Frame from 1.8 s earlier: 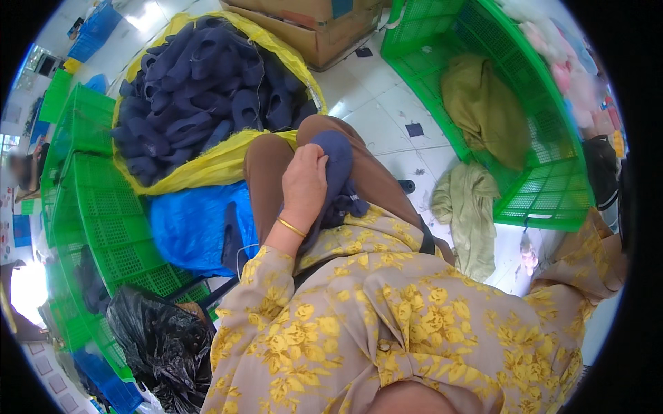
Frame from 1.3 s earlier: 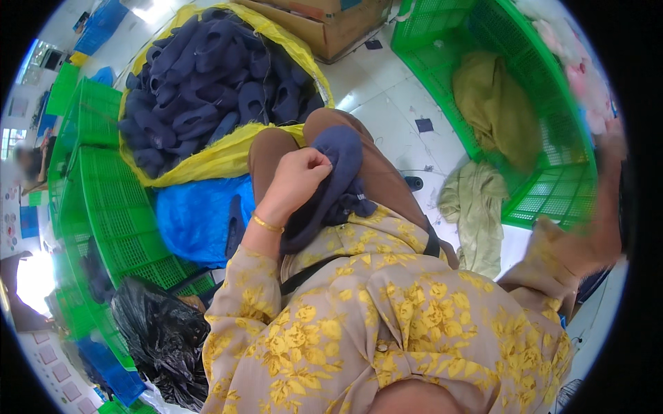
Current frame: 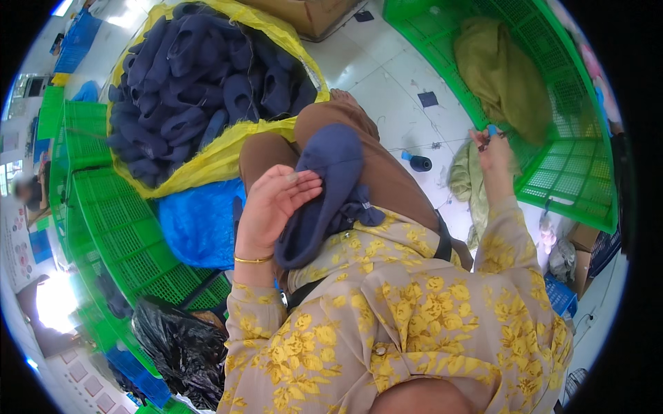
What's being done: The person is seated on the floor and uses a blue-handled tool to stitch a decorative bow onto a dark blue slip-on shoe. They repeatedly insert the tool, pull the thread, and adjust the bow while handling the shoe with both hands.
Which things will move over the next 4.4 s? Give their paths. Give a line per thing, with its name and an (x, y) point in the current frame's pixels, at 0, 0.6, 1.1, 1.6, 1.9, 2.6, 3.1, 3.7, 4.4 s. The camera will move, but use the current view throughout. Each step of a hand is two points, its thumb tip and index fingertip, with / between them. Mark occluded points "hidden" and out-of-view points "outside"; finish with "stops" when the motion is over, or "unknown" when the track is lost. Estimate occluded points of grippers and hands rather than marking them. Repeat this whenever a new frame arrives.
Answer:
dark blue slip-on shoe: (321, 191) (314, 210) (294, 219) (292, 213) (301, 211) (292, 239) (294, 234) (296, 229) (293, 234)
black thread snips: (491, 140) hidden hidden hidden hidden (308, 201) (319, 192) (346, 187) (321, 191)
left hand: (294, 173)/(297, 174) (305, 193)/(296, 199) (282, 202)/(269, 207) (276, 191)/(275, 190) (308, 181)/(296, 180) (284, 220)/(288, 216) (285, 211)/(289, 208) (278, 213)/(282, 213) (282, 214)/(286, 214)
right hand: (489, 126)/(489, 127) (457, 156)/(462, 143) (516, 143)/(522, 135) unknown

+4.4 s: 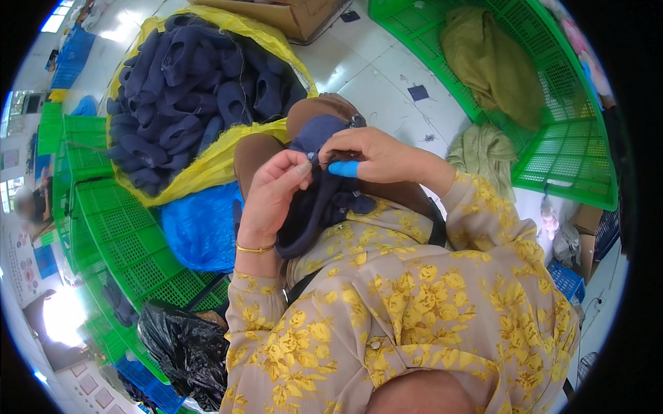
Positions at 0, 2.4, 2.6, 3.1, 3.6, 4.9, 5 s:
dark blue slip-on shoe: (313, 188) (326, 171) (331, 178) (322, 193) (320, 190) (75, 305) hidden
black thread snips: (347, 145) hidden hidden (346, 157) (356, 146) (399, 138) (379, 143)
left hand: (303, 164)/(308, 165) (319, 154)/(315, 152) (321, 156)/(318, 157) (320, 161)/(323, 163) (305, 154)/(306, 151) (90, 302)/(91, 292) (107, 279)/(108, 273)
right hand: (339, 168)/(324, 162) (541, 76)/(540, 70) (421, 113)/(413, 96) (359, 175)/(353, 161) (354, 164)/(353, 152) (384, 152)/(383, 149) (359, 157)/(356, 151)

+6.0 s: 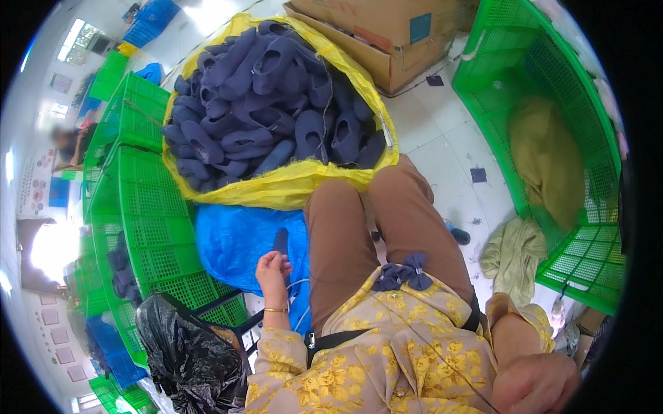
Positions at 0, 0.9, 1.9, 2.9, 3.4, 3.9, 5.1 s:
dark blue slip-on shoe: (280, 244) (275, 254) (382, 227) (388, 232) stops
dark blue fabric bow: (416, 271) (416, 271) (416, 271) (436, 269) (409, 282) (405, 281) (395, 308)
black thread snips: hidden hidden hidden (461, 268) (453, 283) (454, 279) (443, 296)
left hand: (278, 254)/(278, 252) (277, 267)/(270, 263) (358, 256)/(360, 246) (357, 288)/(364, 287) (396, 284)/(394, 274) (395, 286)/(397, 275) (383, 307)/(381, 304)
right hand: outside (471, 413)/outside unknown

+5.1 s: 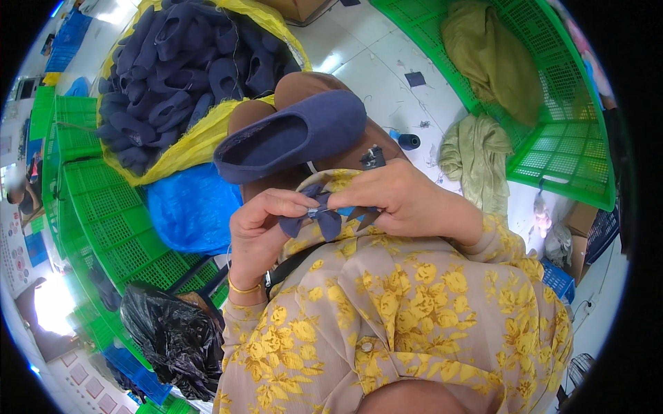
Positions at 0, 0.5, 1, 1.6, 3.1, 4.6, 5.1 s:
dark blue slip-on shoe: (291, 136) (291, 136) (291, 136) (291, 136) (291, 136) (307, 147) (304, 152)
dark blue fabric bow: (314, 213) (315, 214) (323, 216) (332, 220) (331, 201) (329, 159) (333, 138)
black thread snips: (369, 188) (362, 188) (364, 187) (363, 196) hidden (379, 147) (374, 137)
left hand: (303, 217)/(297, 213) (313, 220)/(300, 209) (321, 223)/(315, 209) (327, 224)/(325, 212) (322, 200)/(321, 202) (324, 150)/(330, 154) (309, 160)/(318, 154)
right hand: (369, 207)/(333, 201) (365, 213)/(327, 206) (364, 216)/(330, 208) (342, 213)/(336, 207) unknown

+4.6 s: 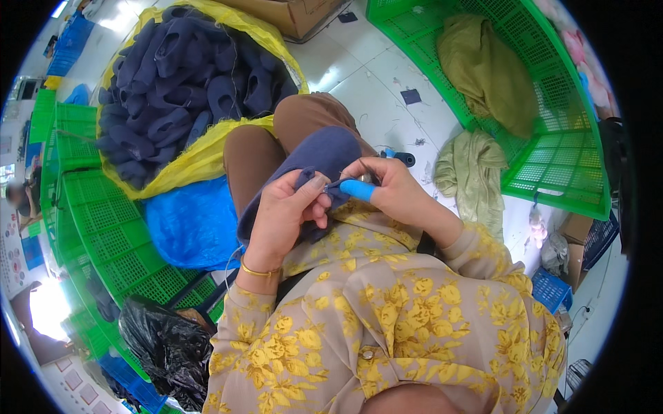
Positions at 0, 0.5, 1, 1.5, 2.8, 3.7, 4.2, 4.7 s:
dark blue slip-on shoe: (302, 174) (299, 177) (297, 179) (296, 178) (303, 175) (295, 184) (293, 197) (299, 199)
dark blue fabric bow: (324, 186) (328, 164) (319, 165) (323, 168) (313, 180) (315, 181) (314, 195) (325, 195)
black thread snips: (373, 173) (368, 163) (364, 163) (367, 162) (366, 169) (350, 175) (413, 101) hidden
left hand: (319, 177)/(325, 181) (305, 186)/(313, 179) (304, 176)/(308, 173) (318, 170)/(315, 178) (306, 183)/(303, 188) (316, 188)/(320, 182) (313, 198)/(311, 206) (321, 199)/(322, 204)
right hand: (346, 189)/(343, 181) (341, 170)/(339, 168) (333, 170)/(333, 170) (335, 178)/(342, 177) (345, 192)/(330, 179) (328, 179)/(323, 165) (401, 88)/(391, 85) (594, 87)/(590, 73)

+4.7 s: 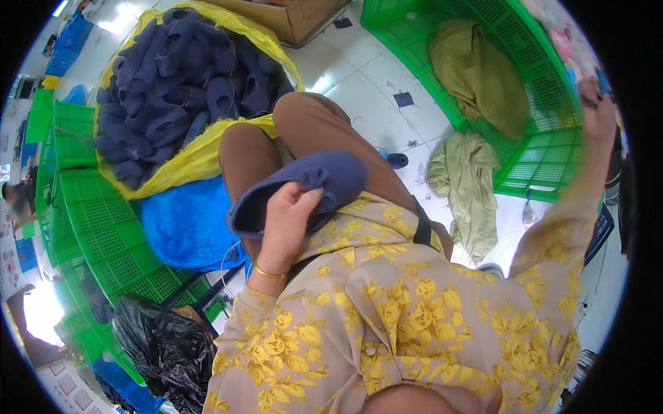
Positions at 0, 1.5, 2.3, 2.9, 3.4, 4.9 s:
dark blue slip-on shoe: (297, 189) (291, 192) (292, 193) (286, 194) (284, 193) (238, 183)
black thread snips: (596, 95) (354, 169) (358, 159) (358, 155) (353, 156) (541, 10)
left hand: (318, 191)/(319, 195) (319, 203)/(314, 196) (319, 187)/(322, 188) (318, 186)/(322, 186) (319, 185)/(322, 186) (261, 227)/(255, 220)
right hand: (579, 77)/(574, 64) (343, 200)/(342, 194) (355, 179)/(334, 177) (334, 182)/(332, 151) (343, 183)/(328, 171) unknown

